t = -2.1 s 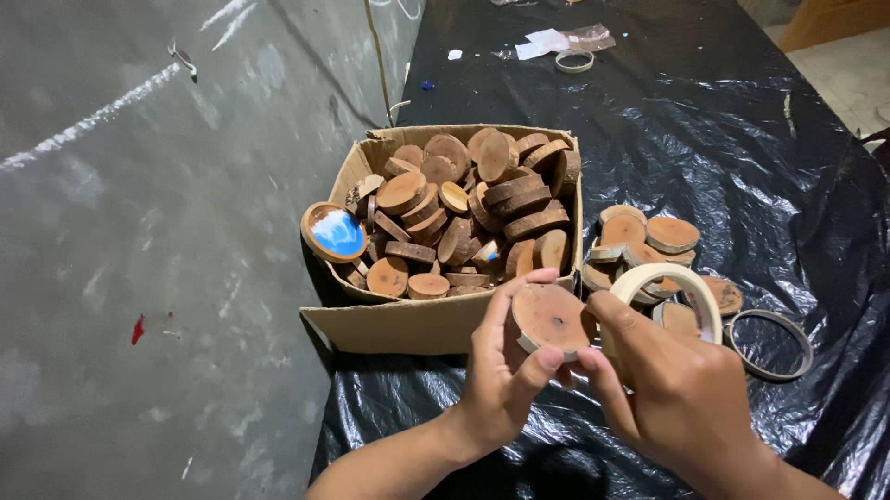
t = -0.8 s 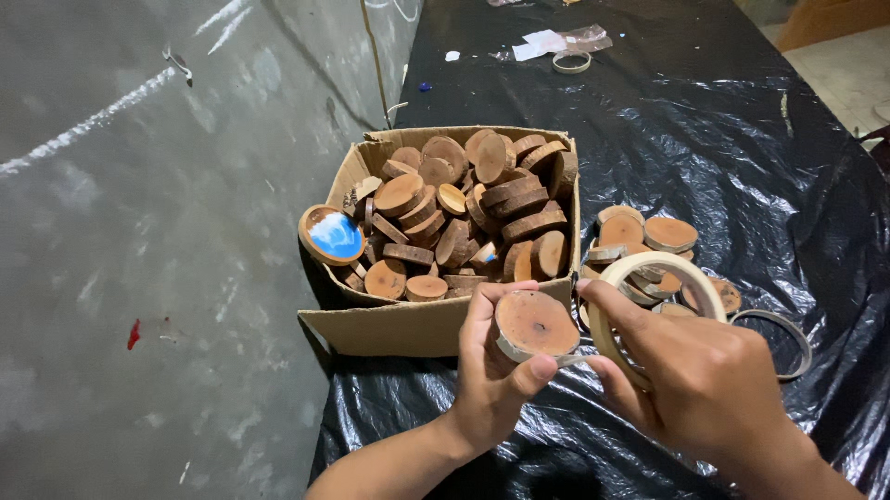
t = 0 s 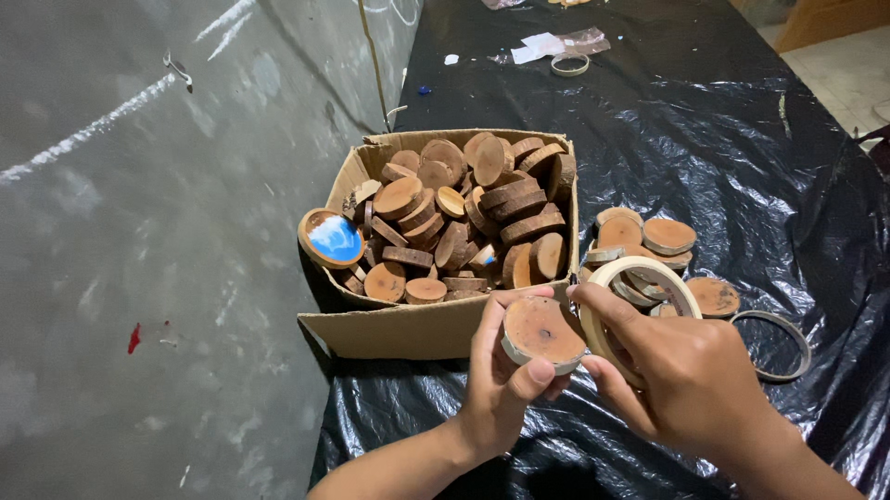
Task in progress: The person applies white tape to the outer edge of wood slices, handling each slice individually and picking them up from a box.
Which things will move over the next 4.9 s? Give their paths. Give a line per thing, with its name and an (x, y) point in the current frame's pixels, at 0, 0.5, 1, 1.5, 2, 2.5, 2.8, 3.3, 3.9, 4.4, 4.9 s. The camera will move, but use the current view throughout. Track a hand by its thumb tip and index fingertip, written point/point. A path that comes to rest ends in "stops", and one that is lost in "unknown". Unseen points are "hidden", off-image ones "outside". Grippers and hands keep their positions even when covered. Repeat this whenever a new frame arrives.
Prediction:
roll of white tape: (641, 321) (655, 325) (645, 329) (650, 322) (648, 325) (652, 330) (654, 322) (658, 324) (641, 322) (636, 338) (647, 320)
wood slice with dark center: (544, 333) (553, 326) (544, 328) (543, 333) (548, 330) (541, 341) (548, 348) (551, 347) (540, 334) (538, 348) (532, 351)
left hand: (548, 363)/(548, 299) (567, 378)/(546, 274) (567, 375)/(545, 281) (552, 376)/(547, 289) (554, 374)/(535, 285) (576, 392)/(536, 290) (582, 400)/(545, 295) (582, 397)/(551, 295) (563, 375)/(536, 277) (577, 390)/(543, 296) (566, 405)/(543, 300)
right hand: (591, 361)/(579, 293) (597, 363)/(593, 308) (581, 366)/(576, 314) (590, 364)/(583, 291) (588, 361)/(587, 284) (601, 375)/(587, 294) (600, 365)/(596, 279) (598, 369)/(599, 284) (583, 364)/(587, 281) (582, 382)/(584, 310) (584, 369)/(599, 275)

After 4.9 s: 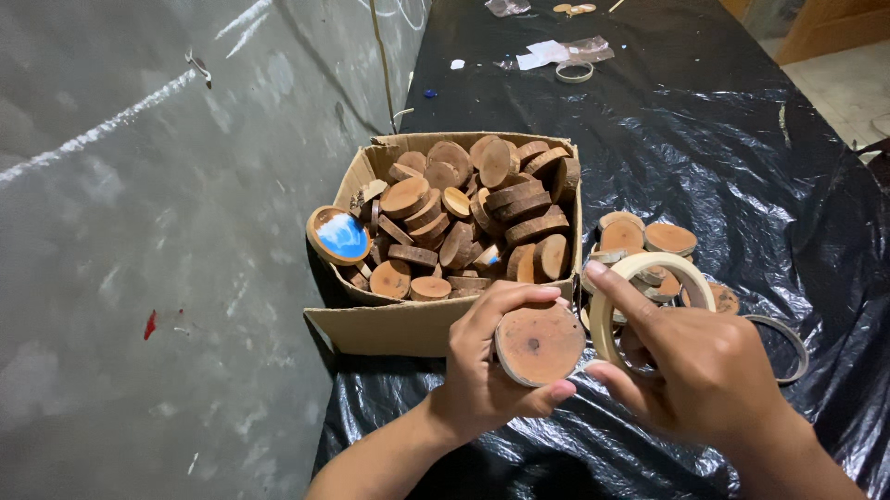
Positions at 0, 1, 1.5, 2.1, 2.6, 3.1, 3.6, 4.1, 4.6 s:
left hand: (571, 394)/(550, 294) (575, 392)/(568, 302) (602, 408)/(542, 309) (576, 380)/(534, 291) (579, 383)/(541, 293) (572, 367)/(534, 289) (572, 388)/(517, 302) (577, 395)/(532, 305) (569, 393)/(520, 300)
right hand: (588, 364)/(604, 272) (589, 371)/(601, 278) (596, 374)/(597, 285) (601, 362)/(597, 291) (599, 358)/(601, 289) (584, 355)/(589, 290) (597, 385)/(596, 312) (602, 357)/(585, 303) (599, 364)/(596, 308)

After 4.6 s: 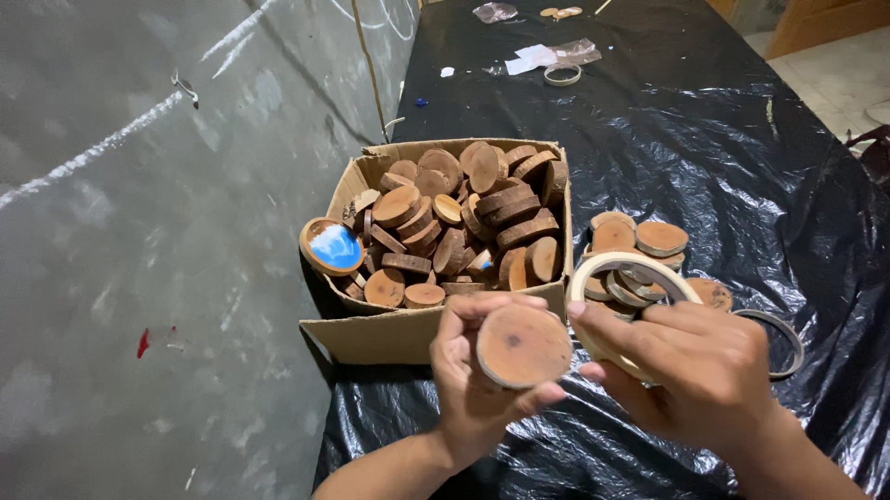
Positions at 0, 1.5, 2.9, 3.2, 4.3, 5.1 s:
roll of white tape: (636, 314) (622, 313) (613, 309) (616, 312) (632, 319) (622, 307)
wood slice with dark center: (524, 346) (524, 342) (524, 335) (527, 339) (534, 327) (529, 340)
left hand: (552, 396)/(503, 306) (559, 395)/(510, 304) (554, 382)/(510, 298) (555, 387)/(513, 301) (572, 382)/(522, 277) (549, 387)/(512, 297)
right hand: (585, 366)/(579, 311) (587, 360)/(574, 308) (583, 342)/(576, 336) (584, 348)/(577, 339) (588, 348)/(575, 310) (595, 353)/(567, 306)

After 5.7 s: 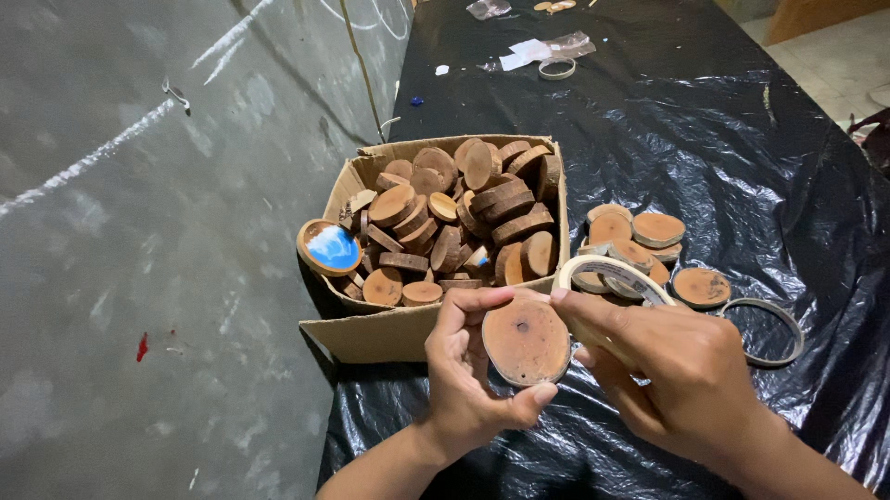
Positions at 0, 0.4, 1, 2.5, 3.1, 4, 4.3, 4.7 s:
roll of white tape: (616, 299) (617, 301) (602, 310) (616, 306) (608, 311) (611, 305) (613, 307) (596, 332)
wood slice with dark center: (526, 340) (528, 338) (508, 330) (516, 327) (510, 339) (514, 331) (512, 323) (508, 332)
left hand: (549, 389)/(506, 299) (552, 391)/(510, 294) (542, 370)/(508, 278) (556, 371)/(498, 274) (543, 376)/(501, 292) (548, 367)/(507, 285) (546, 355)/(511, 272) (541, 361)/(507, 283)
right hand: (587, 346)/(560, 304) (590, 344)/(560, 298) (581, 369)/(556, 309) (562, 350)/(607, 361) (567, 357)/(581, 339) (568, 349)/(605, 356) (560, 344)/(603, 359) (559, 359)/(554, 361)

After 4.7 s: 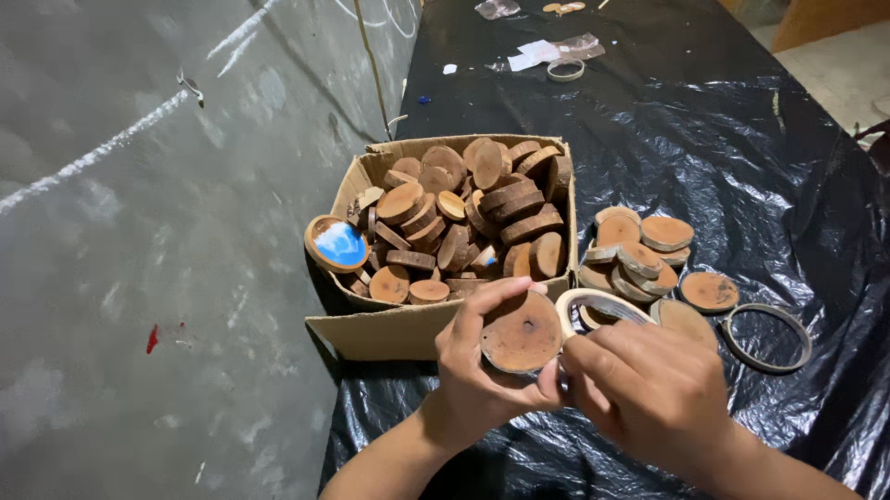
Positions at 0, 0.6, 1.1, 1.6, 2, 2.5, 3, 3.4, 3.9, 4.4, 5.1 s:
roll of white tape: (610, 333) (611, 334) (601, 337) (604, 348) (606, 350) (592, 354) (616, 332) (586, 322) (622, 326) (625, 325) (641, 229)
wood slice with dark center: (521, 332) (522, 334) (508, 353) (511, 370) (514, 372) (502, 338) (498, 312) (535, 325) (569, 334) (568, 338) (620, 226)
left hand: (554, 361)/(522, 282) (559, 368)/(527, 288) (554, 398)/(513, 313) (552, 402)/(514, 328) (552, 404)/(514, 328) (519, 363)/(521, 294) (465, 323)/(505, 271) (492, 313)/(540, 282) (561, 381)/(536, 333) (550, 369)/(519, 308) (491, 277)/(475, 265)
right hand: (573, 360)/(567, 361) (570, 362)/(572, 362) (573, 394)/(564, 385) (576, 398)/(575, 402) (574, 406)/(578, 406) (575, 417)/(589, 404) (612, 367)/(651, 318) (553, 364)/(559, 337) (600, 373)/(634, 350) (601, 370)/(637, 334) (625, 236)/(637, 213)

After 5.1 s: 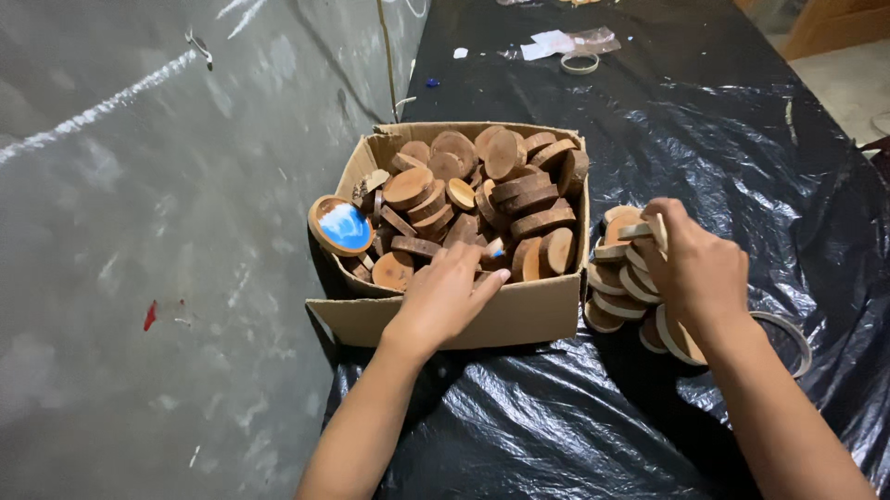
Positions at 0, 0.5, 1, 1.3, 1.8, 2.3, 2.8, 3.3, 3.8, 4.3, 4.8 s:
roll of white tape: (658, 233) (685, 216) (694, 212) (770, 203) (637, 241) (607, 284) (587, 326) (589, 312) (647, 302) (588, 327) (615, 313)
wood slice with dark center: (637, 229) (612, 242) stops
orange-brown wood slice: (556, 250) (556, 250) (556, 250) (556, 250) (518, 256) (510, 362) (534, 396) (534, 387) (531, 379) (528, 355) (574, 342)
left hand: (503, 272)/(485, 259) (493, 261)/(473, 251) (479, 244)/(453, 205) (533, 279)/(535, 276) (512, 260)/(515, 245) (496, 299)/(521, 311) (547, 340)/(546, 338) (540, 344)/(546, 341) (535, 339)/(534, 299) (500, 319)/(525, 307) (573, 393)/(569, 287)
right hand: (641, 239)/(655, 217) (661, 224)/(686, 194) (712, 243)/(737, 219) (769, 255)/(774, 271) (653, 277)/(648, 238) (594, 337)/(597, 300) (560, 361)/(550, 338) (565, 354)/(552, 334) (609, 324)/(600, 315) (565, 364)/(574, 342) (612, 315)/(615, 305)

